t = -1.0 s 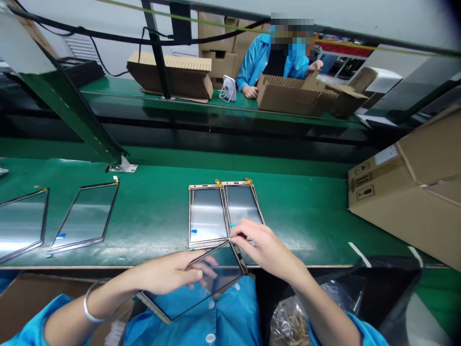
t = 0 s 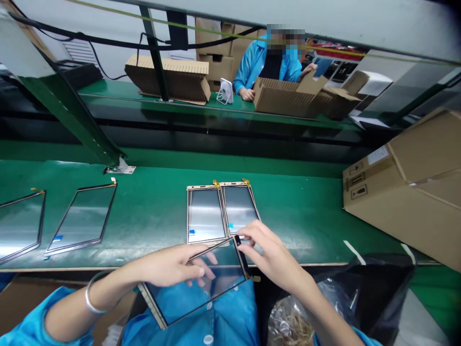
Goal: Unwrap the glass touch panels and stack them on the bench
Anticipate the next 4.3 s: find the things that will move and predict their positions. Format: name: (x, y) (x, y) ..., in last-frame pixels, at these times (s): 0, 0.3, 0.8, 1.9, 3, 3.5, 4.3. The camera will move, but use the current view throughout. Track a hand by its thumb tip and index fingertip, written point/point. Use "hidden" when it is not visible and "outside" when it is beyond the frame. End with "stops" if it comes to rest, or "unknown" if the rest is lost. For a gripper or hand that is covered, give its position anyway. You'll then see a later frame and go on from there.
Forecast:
glass touch panel: (196, 281) (199, 284) (214, 256) (216, 279) (218, 222) (213, 226) (204, 227)
left hand: (208, 271)/(216, 264) (206, 280)/(219, 273) (220, 243)/(226, 236) (217, 273)/(231, 269) (204, 216)/(212, 204) (198, 222)/(205, 203) (199, 231)/(203, 210)
right hand: (245, 244)/(240, 240) (239, 244)/(238, 252) (321, 303)/(322, 309) (251, 247)/(247, 254) unknown

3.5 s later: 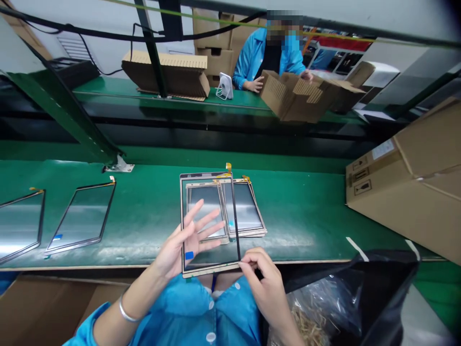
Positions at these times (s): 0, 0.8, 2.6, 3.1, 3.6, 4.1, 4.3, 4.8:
glass touch panel: (210, 224) (196, 224) hidden hidden (19, 210) stops
glass touch panel: (245, 206) (245, 206) (245, 206) (239, 206) (240, 205) (244, 208) (229, 237) (215, 248)
left hand: (194, 220)/(202, 200) (196, 229)/(200, 208) unknown
right hand: (244, 261)/(242, 268) (266, 244)/(264, 244) (275, 236)/(274, 234) (257, 207)/(254, 206) (255, 208)/(253, 204) (268, 203)/(259, 203) (270, 199)/(257, 210) (260, 206)/(250, 224)

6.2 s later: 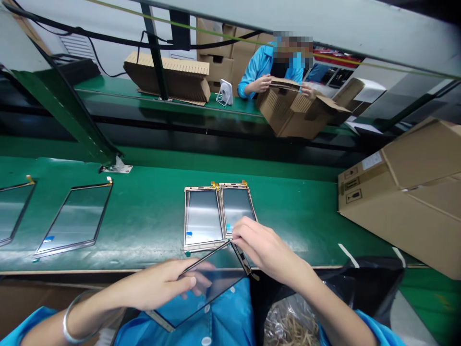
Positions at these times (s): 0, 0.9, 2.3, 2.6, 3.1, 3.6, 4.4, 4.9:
glass touch panel: (200, 284) (195, 283) (234, 272) (237, 267) (238, 264) (219, 247) (225, 234) (225, 243)
left hand: (202, 278)/(216, 268) (199, 274)/(213, 267) (228, 278)/(243, 261) (228, 278)/(244, 261) (226, 281)/(243, 261) (219, 242)/(223, 229) (214, 237)/(221, 218) (210, 242)/(222, 230)
right hand: (236, 239)/(234, 246) (244, 244)/(238, 241) (268, 247)/(263, 245) (268, 247)/(264, 250) (269, 251)/(266, 254) outside (257, 279)/(255, 279) (257, 260)/(258, 275)

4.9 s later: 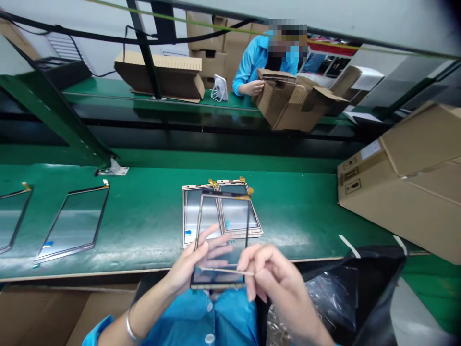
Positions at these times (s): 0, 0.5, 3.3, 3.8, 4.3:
glass touch panel: (222, 240) (204, 227) hidden hidden hidden
large cardboard box: (405, 183) (405, 183) outside outside outside
stack of plastic-wrapped panels: hidden hidden hidden outside (460, 181)
left hand: (206, 240)/(218, 227) (193, 237)/(198, 217) unknown
right hand: (252, 256)/(254, 270) (255, 260)/(253, 257) outside (452, 207)/(439, 202) (411, 175)/(420, 172)

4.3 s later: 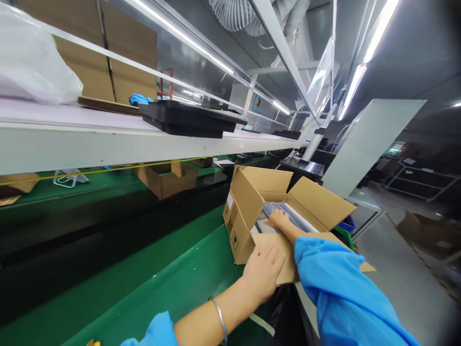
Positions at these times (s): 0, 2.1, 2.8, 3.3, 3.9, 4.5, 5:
stack of plastic-wrapped panels: (282, 216) outside outside outside outside (210, 341) (210, 341)
left hand: (280, 275)/(284, 254) outside (193, 293)/(191, 288) (176, 291)/(174, 282) (198, 344)/(199, 328) outside outside
right hand: (264, 217)/(267, 212) outside outside (190, 331)/(187, 311) (217, 298)/(214, 292) outside outside

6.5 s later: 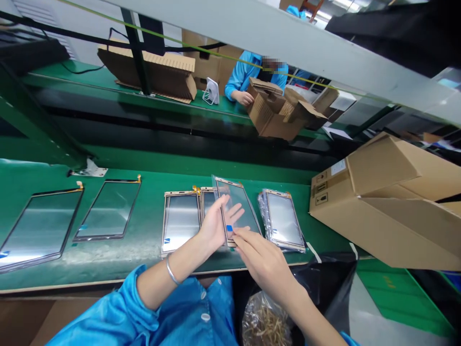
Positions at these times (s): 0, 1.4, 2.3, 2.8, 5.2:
glass touch panel: (236, 212) (222, 238) (205, 247) (176, 219) (179, 220)
clear plastic sleeve: (236, 212) (234, 236) (237, 259) hidden hidden
left hand: (224, 196)/(229, 195) (213, 240)/(214, 246) (211, 241)/(204, 243) (178, 210)/(172, 197) (272, 220)/(268, 218)
right hand: (240, 247)/(230, 238) (272, 212)/(267, 217) (270, 253)/(265, 259) unknown

